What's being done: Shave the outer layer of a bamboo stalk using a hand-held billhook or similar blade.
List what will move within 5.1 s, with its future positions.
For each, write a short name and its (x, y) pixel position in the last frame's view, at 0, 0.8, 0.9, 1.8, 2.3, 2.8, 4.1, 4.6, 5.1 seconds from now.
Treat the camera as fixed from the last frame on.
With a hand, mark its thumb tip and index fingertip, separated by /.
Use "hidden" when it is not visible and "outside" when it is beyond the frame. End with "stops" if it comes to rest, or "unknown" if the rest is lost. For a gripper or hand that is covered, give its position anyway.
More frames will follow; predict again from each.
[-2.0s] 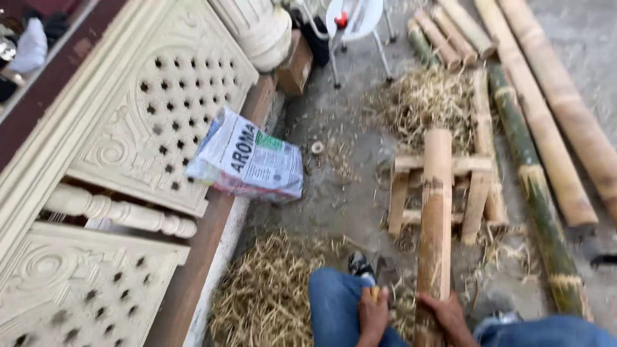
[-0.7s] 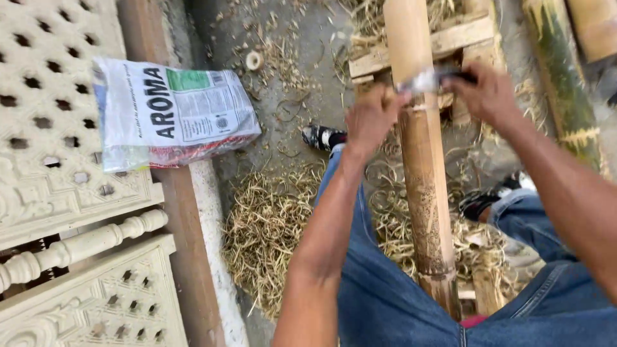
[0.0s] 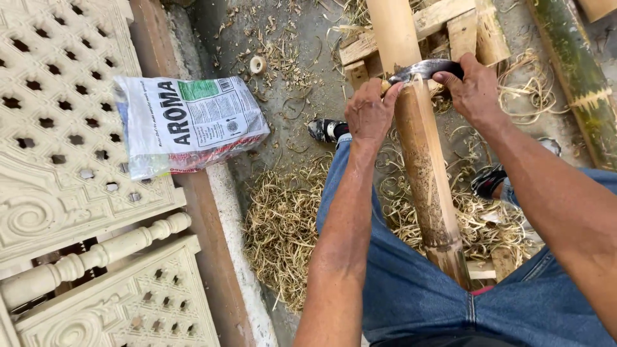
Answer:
curved billhook blade: (424, 68) (451, 229) (444, 186) (458, 142) (448, 180) hidden (413, 77) (416, 73) (441, 173)
left hand: (403, 85)/(381, 92) (440, 239)/(419, 235) (429, 201)/(409, 201) (442, 157)/(421, 152) (430, 194)/(414, 190) (395, 48)/(376, 46) (398, 93)/(384, 93) (400, 88)/(383, 86) (426, 183)/(409, 178)
right hand: (436, 76)/(454, 75) (472, 233)/(483, 236) (461, 191)/(472, 190) (470, 146)/(480, 145) (465, 185)/(480, 186) unknown

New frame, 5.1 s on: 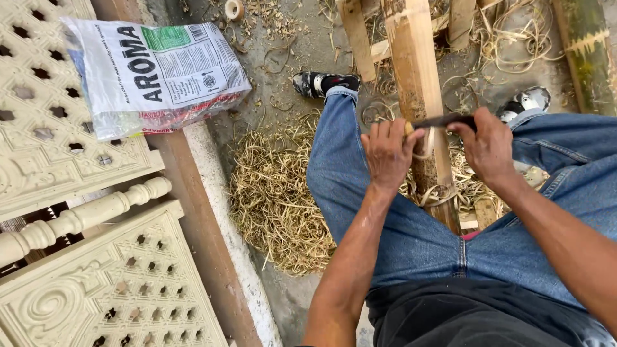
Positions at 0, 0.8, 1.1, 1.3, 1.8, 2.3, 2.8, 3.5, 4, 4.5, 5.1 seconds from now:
curved billhook blade: (439, 121) (416, 29) outside (416, 9) (423, 58) (439, 188) outside (445, 205) (429, 110) outside (430, 131)
left hand: (424, 132)/(405, 128) outside (391, 11)/(374, 8) (396, 24)/(378, 21) (402, 69)/(386, 71) (423, 190)/(407, 184) outside (426, 202)/(412, 194) outside (394, 15)/(378, 12) (412, 141)/(397, 133)

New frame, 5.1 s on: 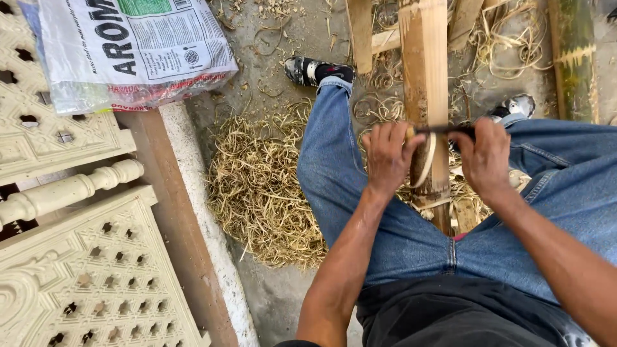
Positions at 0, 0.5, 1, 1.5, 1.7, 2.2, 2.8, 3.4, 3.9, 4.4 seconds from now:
curved billhook blade: (442, 129) (430, 66) outside (442, 111) (439, 166) (434, 58) outside (443, 126) (432, 95) hidden
left hand: (424, 139)/(408, 129) (409, 79)/(398, 76) outside (423, 120)/(406, 116) (425, 174)/(410, 165) (411, 68)/(401, 65) (411, 6)/outside (424, 136)/(409, 127) (409, 105)/(401, 103) outside
right hand: (454, 134)/(472, 141) (444, 69)/(458, 74) unknown

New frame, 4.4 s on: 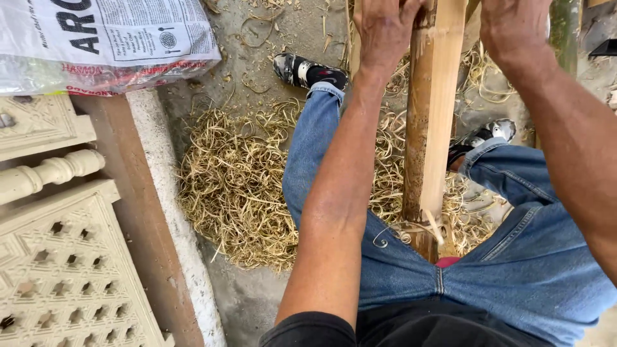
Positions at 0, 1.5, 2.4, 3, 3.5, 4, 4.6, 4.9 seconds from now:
curved billhook blade: hidden hidden (431, 179) (445, 56) (449, 9) (441, 165) (400, 191) (338, 130)
left hand: outside outside (412, 184)/(400, 177) (422, 72)/(406, 70) (426, 29)/(405, 18) (420, 178)/(404, 165) (358, 233)/(347, 225) (319, 194)/(316, 188)
right hand: (488, 3)/outside outside/(498, 11) (445, 185)/(462, 193) (466, 55)/(469, 55) (468, 5)/(488, 2) (451, 171)/(474, 180) (519, 183)/(519, 186) (400, 184)/(447, 172)

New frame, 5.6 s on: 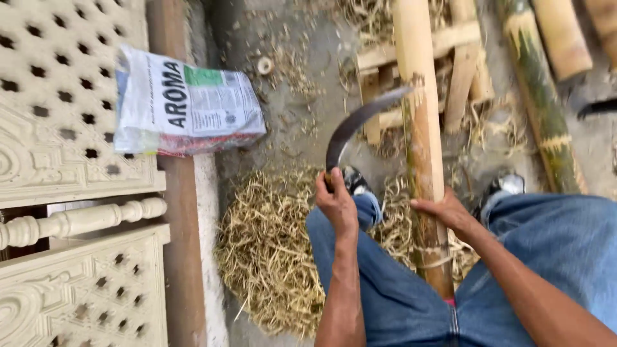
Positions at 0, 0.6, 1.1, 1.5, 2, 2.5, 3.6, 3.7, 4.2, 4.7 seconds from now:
curved billhook blade: (351, 123) (427, 56) (432, 59) (433, 64) (445, 161) (429, 167) (432, 115) (432, 140) (430, 196) (429, 166)
left hand: (335, 170)/(334, 173) (415, 65)/(398, 73) (420, 66)/(400, 61) (419, 72)/(399, 69) (435, 166)/(416, 159) (418, 174)/(404, 170) (417, 119)/(401, 116) (419, 147)/(403, 145) (419, 202)/(405, 196) (396, 43)/(384, 39)
right hand: (413, 203)/(421, 184) (441, 56)/(444, 56) (437, 65)/(450, 66) (439, 71)/(453, 71) (454, 166)/(466, 168) (443, 172)/(451, 173) (440, 112)/(451, 118) (440, 144)/(455, 149) (445, 202)/(458, 207) (436, 46)/(437, 51)

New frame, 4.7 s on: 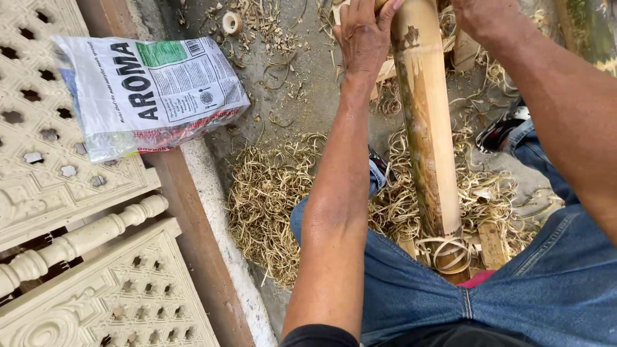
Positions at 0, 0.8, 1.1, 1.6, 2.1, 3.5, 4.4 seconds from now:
curved billhook blade: (448, 167) (445, 109) (452, 194) (431, 106) (419, 27) hidden (440, 141)
left hand: (401, 8)/(384, 1) (424, 125)/(406, 115) (436, 206)/(418, 196) (414, 121)/(399, 109) (401, 48)/(385, 37) (399, 38)/(386, 21) (421, 154)/(411, 147)
right hand: outside/(457, 3) (454, 111)/(470, 110) (464, 198)/(483, 201) (448, 100)/(452, 103) (425, 28)/(437, 12) unknown

